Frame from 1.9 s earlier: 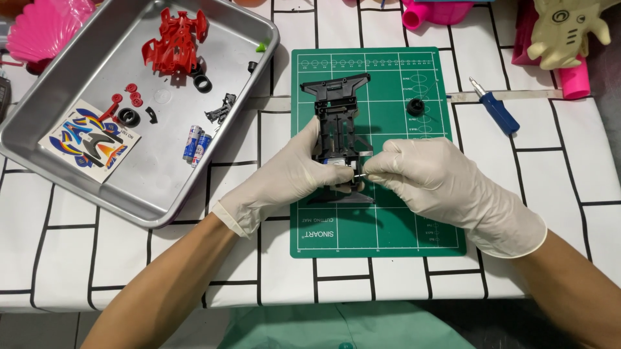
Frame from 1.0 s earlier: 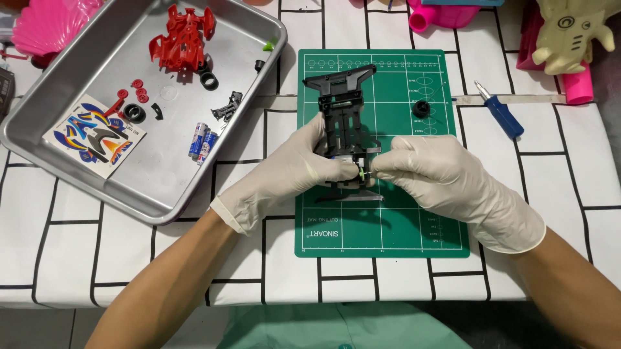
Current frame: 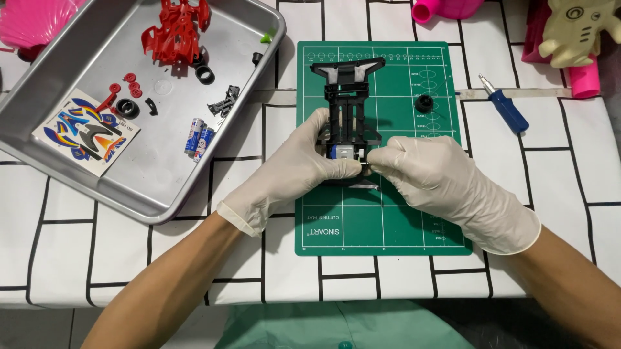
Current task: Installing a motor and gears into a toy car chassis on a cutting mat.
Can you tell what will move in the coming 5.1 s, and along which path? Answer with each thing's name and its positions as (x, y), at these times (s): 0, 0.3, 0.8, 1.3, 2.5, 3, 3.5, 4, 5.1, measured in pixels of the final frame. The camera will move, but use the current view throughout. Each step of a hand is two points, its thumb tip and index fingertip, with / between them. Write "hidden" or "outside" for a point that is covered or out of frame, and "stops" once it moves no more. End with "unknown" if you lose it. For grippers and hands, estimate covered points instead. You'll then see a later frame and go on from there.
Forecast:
black toy car chassis with motor: (347, 124) (353, 122) (347, 116) (345, 116) stops
metal axle with black wheel: (367, 164) (371, 162) (376, 155) (371, 154) (371, 152) (388, 146) (377, 150) stops
left hand: (377, 172)/(360, 130) (381, 170)/(364, 127) (377, 162)/(358, 119) stops
right hand: (378, 161)/(371, 167) (376, 159)/(376, 164) (383, 154)/(383, 162) (377, 154)/(372, 156) (378, 150)/(367, 151) (378, 158)/(373, 131) (377, 143)/(367, 144) (383, 155)/(375, 148) (379, 157)/(374, 146)

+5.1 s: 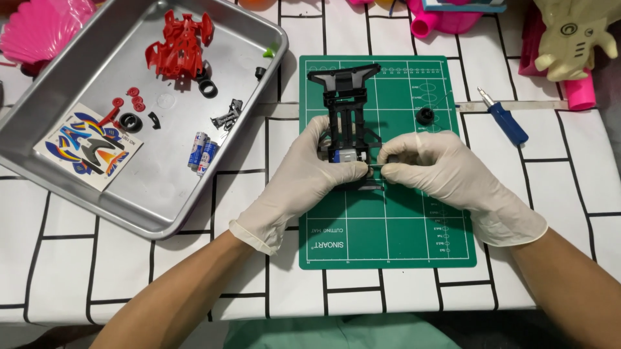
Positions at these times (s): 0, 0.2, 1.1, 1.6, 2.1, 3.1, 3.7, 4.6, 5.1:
black toy car chassis with motor: (346, 127) (348, 128) (348, 128) (349, 129) (349, 133) (347, 131) (348, 126) (383, 125) (390, 123)
left hand: (381, 173)/(359, 135) (378, 173)/(358, 136) (382, 174)/(359, 135) (382, 177)/(360, 138) (366, 160)/(353, 138) (376, 176)/(358, 141) (378, 173)/(359, 138) (387, 165)/(371, 123) (331, 106)/(322, 75)
right hand: (382, 169)/(375, 159) (381, 171)/(375, 162) (375, 177)/(373, 164) (374, 173)/(373, 167) (371, 171)/(371, 170) (377, 175)/(371, 162) (377, 169)/(373, 156) (373, 158)/(375, 135) (374, 159)/(381, 126)

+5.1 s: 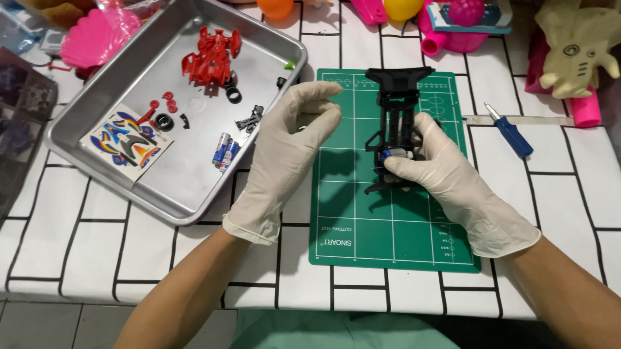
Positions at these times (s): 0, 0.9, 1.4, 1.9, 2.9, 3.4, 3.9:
black toy car chassis with motor: (397, 129) (405, 123) (403, 126) (401, 127) (408, 120) (406, 121) (402, 121)
small black wheel hub: (231, 80) (231, 80) (223, 71) (214, 61) (368, 152) (367, 158) (368, 159)
left hand: (343, 109)/(336, 82) (222, 83)/(227, 77) (204, 79)/(231, 67) (197, 70)/(222, 50) (378, 164)/(374, 136) (374, 170)/(370, 144) (375, 170)/(371, 144)
right hand: (381, 162)/(389, 132) (390, 154)/(394, 119) (390, 156)/(391, 117) (388, 158)/(391, 124) (391, 146)/(400, 119) stops

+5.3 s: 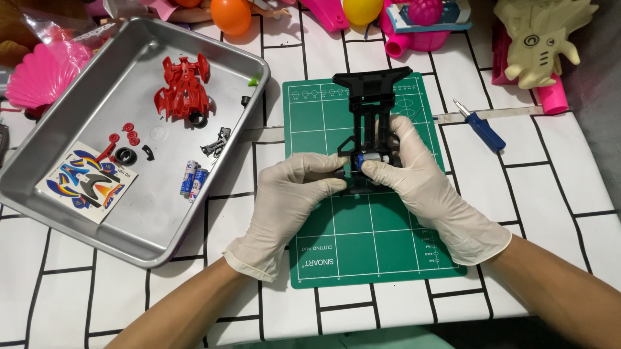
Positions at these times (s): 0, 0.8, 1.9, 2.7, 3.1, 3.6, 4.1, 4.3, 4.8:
left hand: (349, 183)/(339, 158) (346, 176)/(341, 156) (346, 179)/(337, 158) (348, 178)/(341, 156) (347, 179)/(338, 158) (346, 177)/(340, 158) (351, 184)/(342, 164) (350, 183)/(342, 163) (348, 182)/(346, 168)
right hand: (355, 159)/(366, 129) (358, 159)/(367, 132) (351, 161)/(362, 134) (353, 160)/(363, 131) (354, 161)/(364, 135) (362, 142)/(355, 133) (350, 173)/(359, 138) (347, 180)/(362, 135) (349, 181)/(365, 139)

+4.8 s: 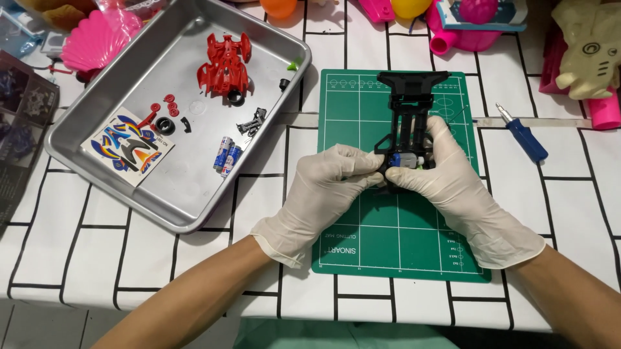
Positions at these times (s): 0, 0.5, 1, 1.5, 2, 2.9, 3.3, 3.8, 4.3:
black toy car chassis with motor: (408, 132) (414, 126) (419, 124) (422, 123) (421, 123) (419, 126) stops
black rubber tire: (165, 125) (165, 125) (166, 126) (265, 142) (376, 160) stops
left hand: (381, 175)/(381, 161) (284, 97)/(284, 93) (169, 142)/(173, 121) (321, 137)/(322, 104) (374, 168)/(381, 148) (385, 174)/(382, 147) stops
right hand: (380, 174)/(401, 135) (390, 163)/(404, 125) (393, 164)/(409, 124) (396, 158)/(409, 123) (392, 164)/(412, 116) (377, 171)/(406, 123) (376, 172)/(404, 125) (379, 169)/(405, 126) (379, 168)/(408, 125)

